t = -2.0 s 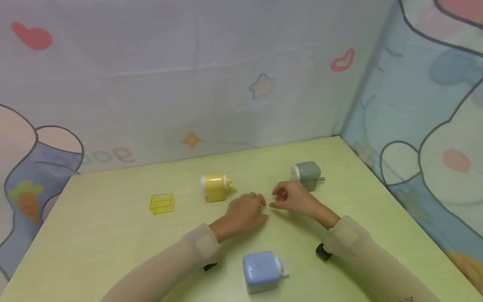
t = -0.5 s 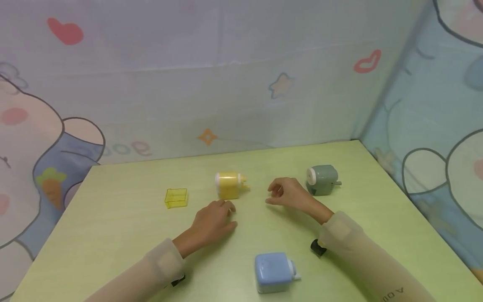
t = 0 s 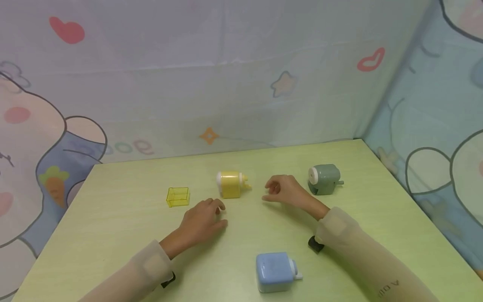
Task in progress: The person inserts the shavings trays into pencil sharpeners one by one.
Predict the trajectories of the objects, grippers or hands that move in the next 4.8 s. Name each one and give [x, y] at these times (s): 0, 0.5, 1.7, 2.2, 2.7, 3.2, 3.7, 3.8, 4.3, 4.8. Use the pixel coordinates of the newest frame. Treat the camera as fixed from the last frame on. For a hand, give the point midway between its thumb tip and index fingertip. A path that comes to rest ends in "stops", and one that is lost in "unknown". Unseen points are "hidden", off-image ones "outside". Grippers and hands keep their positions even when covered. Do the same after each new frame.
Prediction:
left hand: [233, 211] [220, 212] [191, 218] [179, 214] [175, 200] [180, 195] [185, 192] stops
right hand: [269, 190] [263, 187] [255, 180] [252, 181] [251, 181] [249, 180] [248, 181] stops

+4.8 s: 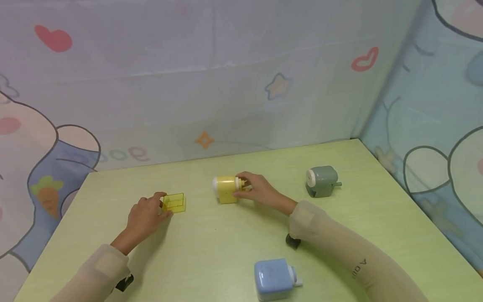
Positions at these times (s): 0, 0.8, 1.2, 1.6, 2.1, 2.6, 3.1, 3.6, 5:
transparent yellow shavings tray: [174, 203] [176, 202] [178, 202] [180, 202] [184, 201] [189, 201] [193, 199] [195, 199] [203, 197]
left hand: [181, 200] [182, 200] [184, 200] [186, 200] [190, 200] [195, 199] [198, 198] [201, 198] [209, 195]

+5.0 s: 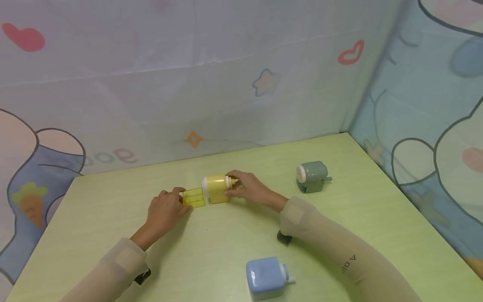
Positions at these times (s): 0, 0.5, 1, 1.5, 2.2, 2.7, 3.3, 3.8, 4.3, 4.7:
transparent yellow shavings tray: [193, 198] [196, 198] [198, 197] [199, 197] [200, 196] stops
left hand: [199, 195] [202, 195] [204, 194] [205, 194] [208, 193] [209, 193] stops

